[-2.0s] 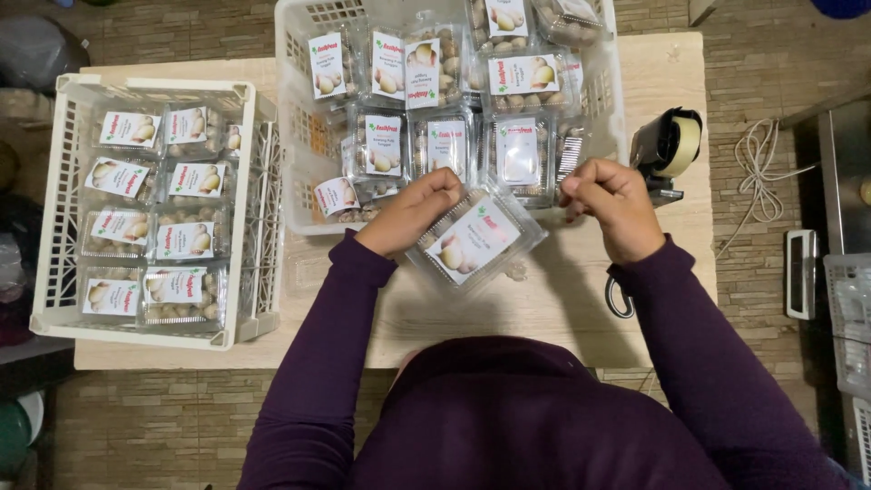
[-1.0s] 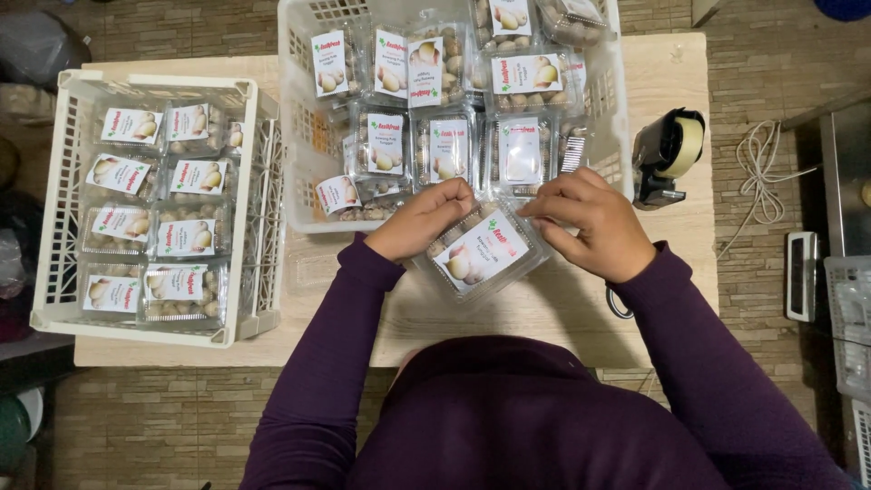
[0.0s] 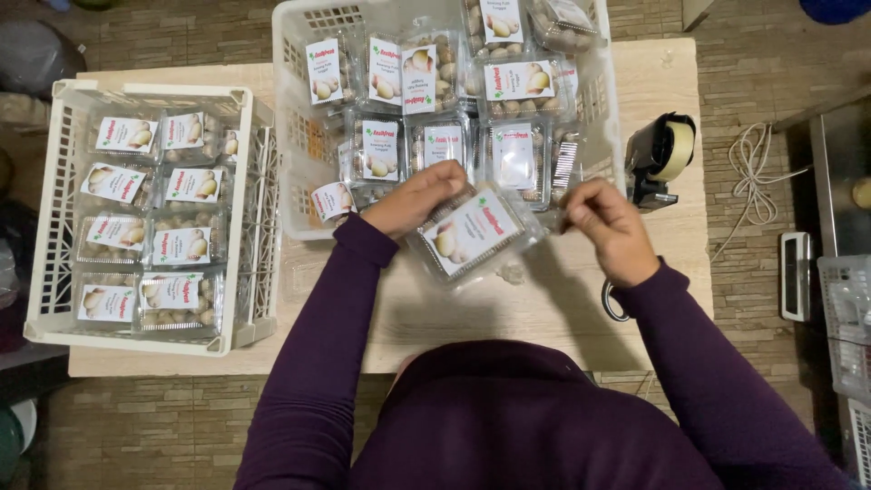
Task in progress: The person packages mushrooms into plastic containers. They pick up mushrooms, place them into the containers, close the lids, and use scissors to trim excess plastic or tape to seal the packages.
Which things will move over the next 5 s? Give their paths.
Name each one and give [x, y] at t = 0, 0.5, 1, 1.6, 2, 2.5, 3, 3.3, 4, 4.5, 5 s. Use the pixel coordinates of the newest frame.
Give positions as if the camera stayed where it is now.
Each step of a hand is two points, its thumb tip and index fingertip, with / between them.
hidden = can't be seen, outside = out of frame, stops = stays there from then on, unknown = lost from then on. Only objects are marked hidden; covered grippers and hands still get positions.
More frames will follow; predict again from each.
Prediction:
clear plastic clamshell container with label: [471, 233] [489, 218] [491, 210] [488, 218] [486, 203] [495, 206] [495, 205] [490, 199] [498, 191] stops
left hand: [464, 186]/[469, 199] [470, 173]/[475, 183] [466, 172]/[472, 179] [485, 156]/[488, 164] [480, 153]/[486, 158] [483, 146]/[491, 152] [481, 144]/[488, 153] [466, 146]/[474, 153] [460, 150]/[465, 156] [456, 160]/[465, 164] [452, 160]/[460, 166]
right hand: [566, 208]/[560, 210] [566, 202]/[576, 203] [550, 195]/[544, 188] [550, 197]/[548, 195] [559, 201]/[553, 207] [570, 181]/[568, 192] [561, 186]/[556, 164] [566, 191]/[569, 185] [535, 249]/[531, 227] [535, 243]/[534, 246] [536, 239]/[547, 215]

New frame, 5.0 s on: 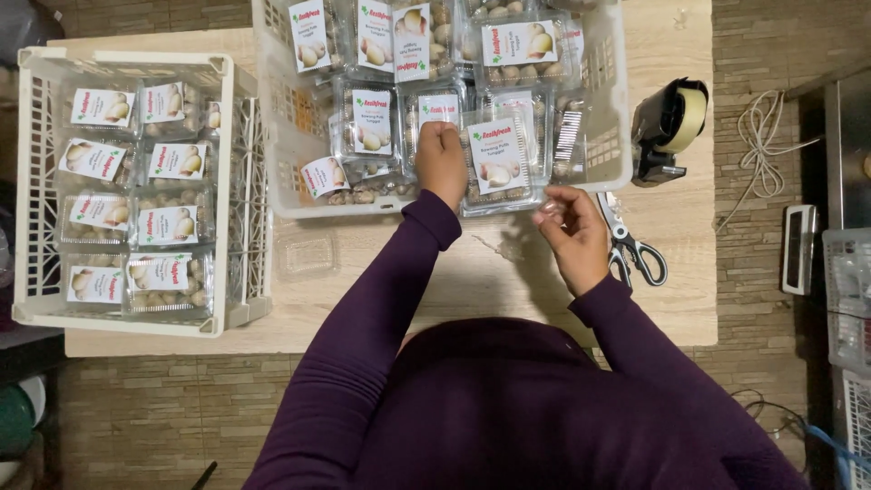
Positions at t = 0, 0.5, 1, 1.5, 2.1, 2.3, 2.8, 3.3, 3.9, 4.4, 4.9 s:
clear plastic clamshell container with label: [498, 159] [499, 161] [498, 164] [498, 166] [499, 188] [510, 187] [524, 190] [520, 168] [521, 180] [516, 176] [524, 163]
strip of clear tape: [547, 210] [539, 206] [568, 223] [546, 200] [601, 158] [608, 148] [619, 132] hidden hidden hidden hidden
left hand: [448, 130]/[455, 137] [447, 131]/[456, 138] [449, 127]/[458, 134] [452, 127]/[462, 133] [472, 135]/[480, 141] [482, 133]/[490, 140] [500, 137]/[506, 145] [483, 126]/[487, 135] [486, 128]/[495, 135] [484, 125]/[491, 132] [507, 143]/[495, 117]
right hand: [536, 215]/[547, 189] [540, 213]/[540, 206] [560, 225]/[568, 209] [554, 195]/[548, 203] [646, 142]/[641, 150] [658, 126]/[654, 132] [678, 103]/[672, 110] [710, 44]/[711, 21] [562, 115]/[567, 140] [548, 115]/[546, 120] [571, 118]/[569, 125]

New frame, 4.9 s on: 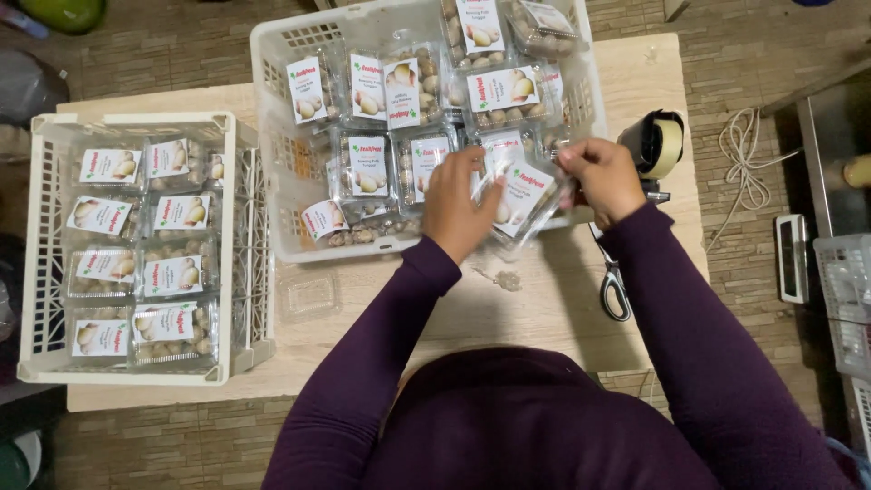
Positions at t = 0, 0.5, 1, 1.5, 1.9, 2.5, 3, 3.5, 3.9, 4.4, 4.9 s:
clear plastic clamshell container with label: [517, 199] [517, 195] [515, 190] [509, 189] [502, 188] [504, 195] [502, 196] [508, 201] [507, 205] [527, 192] [527, 192]
strip of clear tape: hidden [561, 198] [566, 202] [570, 206] [574, 209] [541, 232] hidden hidden hidden [615, 208] [549, 267]
left hand: [500, 182]/[488, 159] [549, 229]/[539, 235] [540, 220]/[524, 230] [525, 211]/[513, 223] [526, 220]/[511, 224] [530, 225]/[519, 229] [524, 227]/[515, 231] [531, 232]/[520, 238] [519, 234]/[511, 241] [566, 252]/[546, 231] [544, 265]/[546, 254]
right hand: [559, 155]/[558, 160] [576, 205]/[570, 209] [573, 196]/[563, 200] [564, 206]/[562, 213] [600, 184]/[587, 193] [543, 234]/[543, 232] [601, 213]/[595, 185] [580, 183]/[585, 186] [664, 123]/[669, 127] [625, 204]/[623, 190] [554, 268]/[549, 264]

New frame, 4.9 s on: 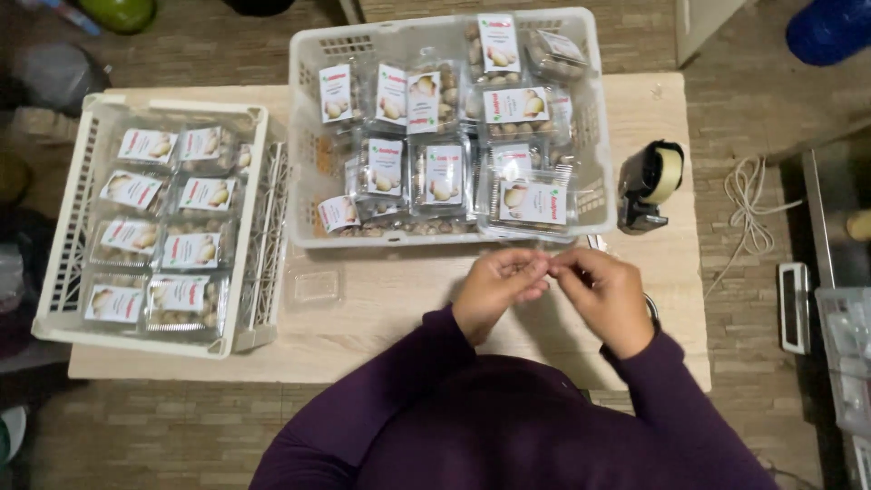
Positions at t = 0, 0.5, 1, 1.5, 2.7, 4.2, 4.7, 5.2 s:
strip of clear tape: [547, 265] [521, 286] [512, 296] [502, 306] [535, 325] hidden hidden hidden
left hand: [543, 262]/[546, 254] [515, 277]/[523, 275] [512, 282]/[515, 267] [495, 302]/[506, 298] [523, 327]/[517, 296] [638, 323]/[641, 343] [636, 309]/[628, 298] [635, 324]/[626, 296]
right hand: [552, 268]/[547, 263] [526, 294]/[519, 293] [500, 300]/[483, 283] [495, 312]/[499, 275] [539, 327]/[548, 301] [642, 349]/[647, 329] [649, 325]/[636, 305] [637, 317]/[636, 324]

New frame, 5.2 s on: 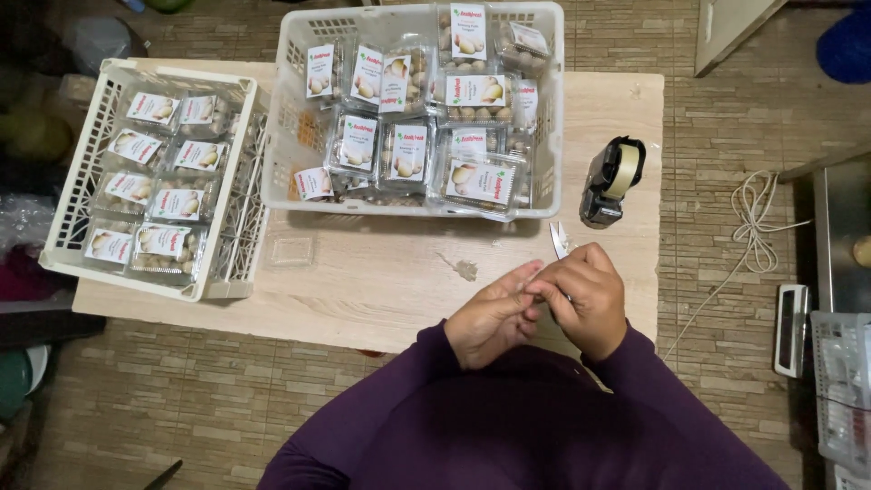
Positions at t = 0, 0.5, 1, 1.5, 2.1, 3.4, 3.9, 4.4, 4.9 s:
clear plastic clamshell container with label: [479, 182] [479, 182] [479, 182] [479, 182] [479, 182] [491, 190] [499, 196] stops
strip of clear tape: hidden hidden hidden hidden hidden hidden [472, 237] [469, 235] [426, 211]
left hand: [539, 295]/[545, 272] [529, 284]/[533, 275] [419, 211]/[414, 199] [436, 210]/[429, 192] [448, 215]/[428, 203] [442, 221]/[438, 221] [464, 237]/[471, 242] [459, 237]/[461, 240] [407, 211]/[407, 210]
right hand: [529, 282]/[532, 291] [527, 290]/[523, 288] [642, 211]/[637, 207] [599, 169]/[620, 161] [592, 168]/[593, 164] [531, 218]/[527, 223] [483, 232]/[485, 240] [479, 233]/[494, 241] [493, 235]/[499, 240]

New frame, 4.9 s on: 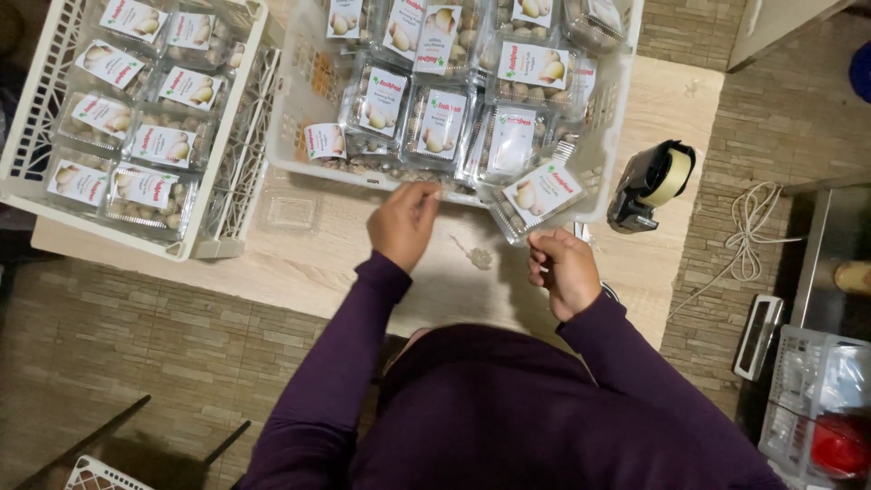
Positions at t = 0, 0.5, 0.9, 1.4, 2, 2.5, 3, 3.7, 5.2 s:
strip of clear tape: [460, 197] [438, 174] [451, 210] [468, 257] [601, 269] [550, 278] [542, 296] hidden hidden
small crumpled wad of tape: [479, 257] [479, 257] [479, 257] [479, 257] [479, 257] [538, 279] [535, 296] hidden [603, 197]
left hand: [438, 195]/[438, 193] [406, 154]/[405, 153] [357, 143]/[356, 124] [447, 265]/[457, 260] [471, 270]/[469, 246] [544, 288]/[539, 263] [546, 287]/[547, 278] [523, 273]/[526, 271] [653, 234]/[642, 210]
right hand: [530, 234]/[536, 241] [523, 238]/[532, 247] [515, 230]/[520, 243] [489, 276]/[489, 242] [615, 273]/[609, 267] [563, 282]/[560, 273] [549, 288]/[536, 282] [612, 229]/[622, 221] [646, 207]/[637, 212]

